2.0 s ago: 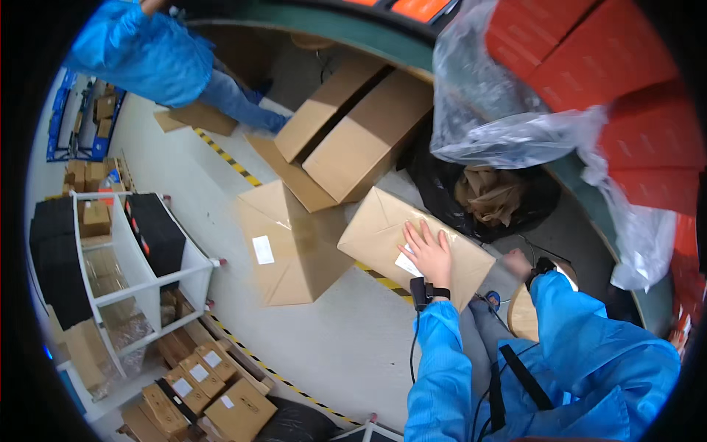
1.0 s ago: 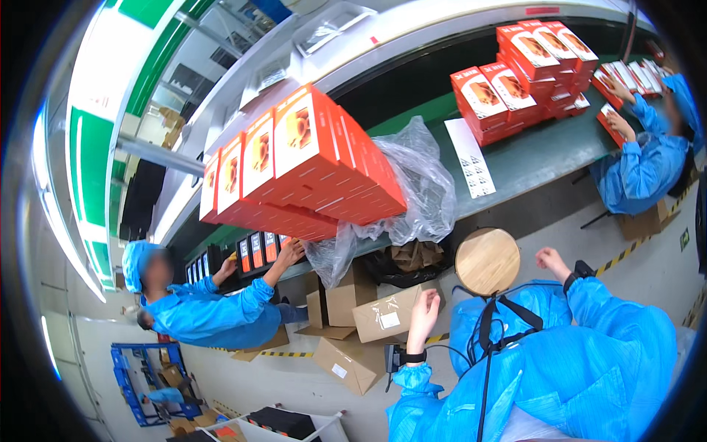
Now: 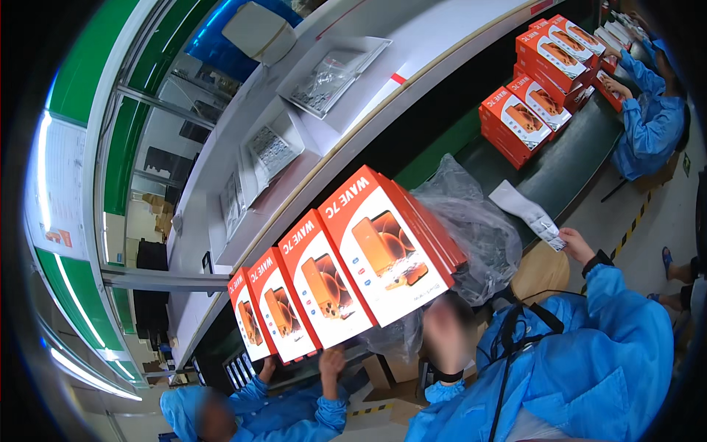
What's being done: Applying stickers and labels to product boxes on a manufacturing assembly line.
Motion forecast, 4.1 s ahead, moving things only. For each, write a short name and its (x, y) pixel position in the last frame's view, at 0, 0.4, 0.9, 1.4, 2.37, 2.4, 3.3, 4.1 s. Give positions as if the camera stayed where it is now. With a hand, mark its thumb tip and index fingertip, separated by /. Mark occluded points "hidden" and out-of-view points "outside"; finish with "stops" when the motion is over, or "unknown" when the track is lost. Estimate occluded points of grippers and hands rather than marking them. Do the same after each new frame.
white sticker backing sheet: (527, 212) (496, 167) (330, 160) (317, 157) (466, 152) (463, 158) (562, 223) (546, 306)
double stack of red phone boxes: (359, 260) (359, 260) (364, 257) (358, 253) (502, 216) (498, 220) (491, 212) (491, 212)
left hand: (449, 309)/(444, 305) (398, 320)/(366, 318) (369, 322)/(366, 303) (358, 313)/(365, 283) (478, 269)/(476, 259) (476, 269)/(474, 259) (554, 271)/(541, 252) (561, 318)/(553, 313)
right hand: (559, 236)/(556, 234) (528, 222)/(516, 217) (442, 209)/(428, 212) (430, 211)/(419, 215) (536, 203)/(530, 201) (532, 203)/(526, 201) (584, 249)/(582, 252) (580, 307)/(576, 298)

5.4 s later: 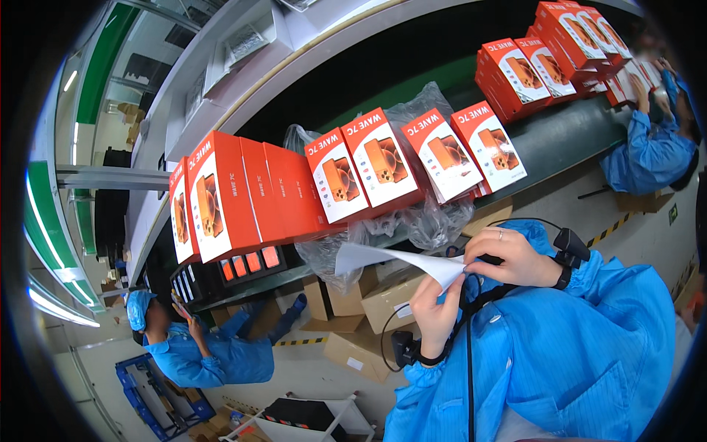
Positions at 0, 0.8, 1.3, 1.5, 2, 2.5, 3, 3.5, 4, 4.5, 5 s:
white sticker backing sheet: (403, 260) (399, 239) (398, 237) (400, 237) (424, 225) (420, 256) (417, 227) (419, 223) (429, 220) (436, 224) (382, 240)
black triangular sticker: (458, 262) (450, 198) (449, 198) (449, 194) stops
black triangular sticker: hidden hidden hidden hidden hidden (489, 219) (493, 183) (491, 189) (490, 185) stops
black triangular sticker: hidden hidden hidden hidden hidden hidden hidden hidden hidden (480, 221) (436, 237)
left hand: (459, 277)/(454, 267) (432, 251)/(432, 252) (433, 248)/(431, 248) (434, 248)/(429, 248) (463, 243)/(452, 237) (489, 233)/(482, 229) (459, 234)/(450, 233) (462, 229)/(453, 228) (465, 224)/(452, 224) (476, 231)/(461, 230) (433, 245)/(423, 243)
right hand: (472, 271)/(470, 260) (454, 192)/(455, 191) (453, 192)/(455, 193) (452, 191)/(451, 181) (470, 208)/(476, 194) (500, 222)/(493, 213) (501, 186)/(501, 183) (498, 186)/(498, 186) (496, 189)/(499, 178) (491, 221)/(486, 210) (446, 236)/(445, 229)

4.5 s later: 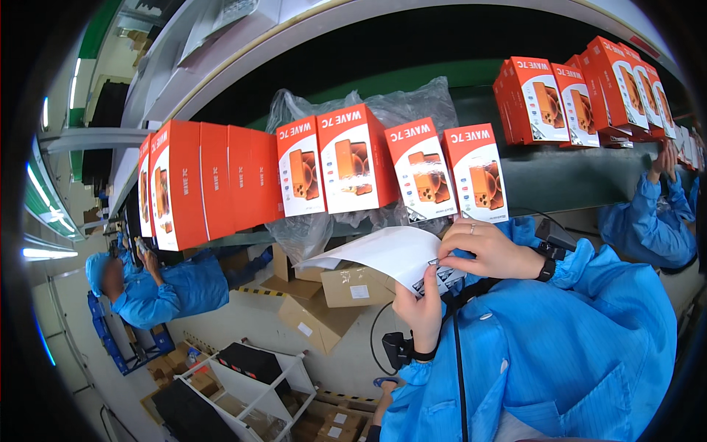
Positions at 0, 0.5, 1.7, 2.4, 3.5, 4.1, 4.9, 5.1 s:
white sticker backing sheet: (389, 252) (332, 251) (297, 248) (268, 263) (280, 278) (316, 265) (316, 215) (334, 232)
bunch of red phone boxes: (323, 162) (323, 162) (323, 162) (323, 162) (323, 162) (323, 162) (330, 164) (372, 177)
black triangular sticker: (435, 263) (382, 268) (341, 206) (321, 207) hidden hidden (345, 211) (397, 237)
black triangular sticker: hidden hidden hidden (307, 270) (303, 229) (313, 211) hidden hidden
left hand: (428, 269)/(414, 262) (380, 271)/(371, 265) (310, 262)/(309, 254) (311, 278)/(309, 273) (303, 267)/(294, 265) (299, 268)/(289, 264) (304, 220)/(319, 207) (334, 233)/(347, 217)
right hand: (447, 266)/(445, 255) (394, 268)/(396, 260) (347, 205)/(355, 192) (310, 276)/(303, 265) (299, 236)/(305, 233) (305, 210)/(312, 209) (369, 195)/(383, 154) (424, 211)/(439, 162)

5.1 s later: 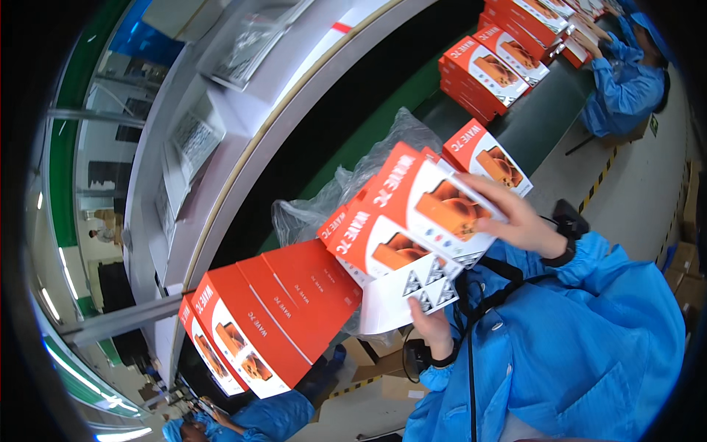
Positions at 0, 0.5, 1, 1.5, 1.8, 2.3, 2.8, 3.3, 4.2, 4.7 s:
white sticker backing sheet: (407, 294) (431, 240) (487, 97) (482, 86) (464, 79) (494, 167) (486, 164) (483, 154) (513, 190) (449, 268)
bunch of red phone boxes: (418, 227) (471, 178) (508, 47) (506, 30) stops
black triangular sticker: (468, 260) (507, 218) (542, 84) (535, 63) (529, 62) (529, 62) (529, 62) (529, 62) hidden hidden
left hand: (408, 295)/(409, 275) (448, 237)/(446, 224) (494, 99)/(488, 96) (484, 85)/(477, 80) (463, 81)/(457, 72) (460, 120)/(461, 116) (463, 75)/(463, 74) (454, 59)/(456, 60) (533, 193)/(506, 190) (523, 234)/(507, 236)
right hand: (477, 224)/(462, 179) (519, 181)/(499, 157) (548, 57)/(532, 47) (555, 56)/(552, 41) (548, 92)/(550, 89) (539, 88)/(542, 92) (539, 91)/(539, 97) (547, 103)/(544, 108) (537, 181)/(532, 181) (531, 221)/(525, 214)

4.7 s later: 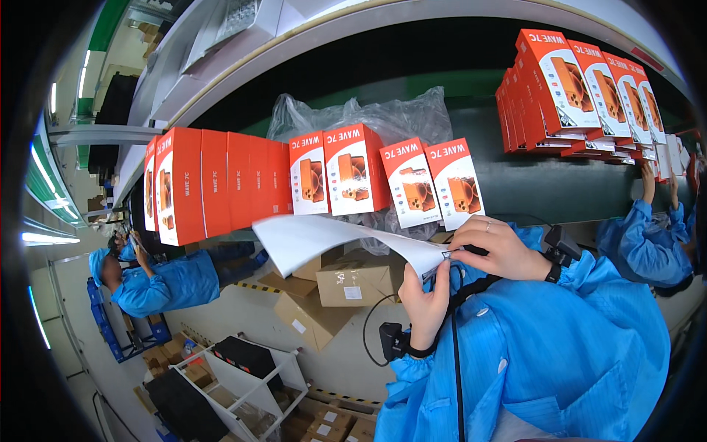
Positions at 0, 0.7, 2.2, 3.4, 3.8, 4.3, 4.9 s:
white sticker backing sheet: (359, 238) (375, 253) (382, 235) (352, 269) (343, 271) (350, 270) (335, 261)
black triangular sticker: (446, 255) (450, 221) hidden hidden hidden hidden (446, 222)
left hand: (443, 262)/(430, 253) (401, 266)/(392, 260) (407, 267)/(402, 259) (363, 276)/(351, 272) (370, 273)/(360, 267) stops
right hand: (457, 258)/(456, 247) (455, 221)/(456, 220) (422, 236)/(421, 221) (416, 221)/(419, 219) (414, 219)/(417, 218) (415, 217)/(419, 211) (376, 267)/(371, 256)

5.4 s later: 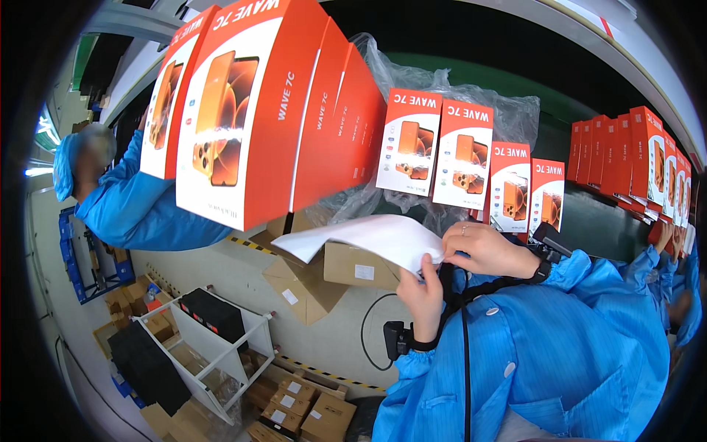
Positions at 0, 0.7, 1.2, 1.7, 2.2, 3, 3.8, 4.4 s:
white sticker backing sheet: (370, 238) (379, 231) (382, 235) (394, 217) (337, 234) (379, 240) (366, 231) (392, 215)
black triangular sticker: (444, 252) (440, 198) (440, 198) (441, 196) (441, 194) hidden hidden (445, 203)
black triangular sticker: hidden hidden hidden hidden (394, 241) (390, 186) (394, 185) (437, 208)
left hand: (432, 257)/(422, 254) (407, 246)/(399, 239) (402, 244)/(396, 238) (404, 253)/(401, 241) (397, 244)/(396, 242) (355, 245)/(356, 240) (353, 236)/(362, 224) (372, 175)/(367, 160)
right hand: (449, 260)/(449, 251) (448, 198)/(453, 199) (445, 201)/(452, 193) (427, 225)/(435, 209) (406, 247)/(403, 235) (395, 187)/(399, 186) (401, 191)/(412, 176) (452, 185)/(466, 162)

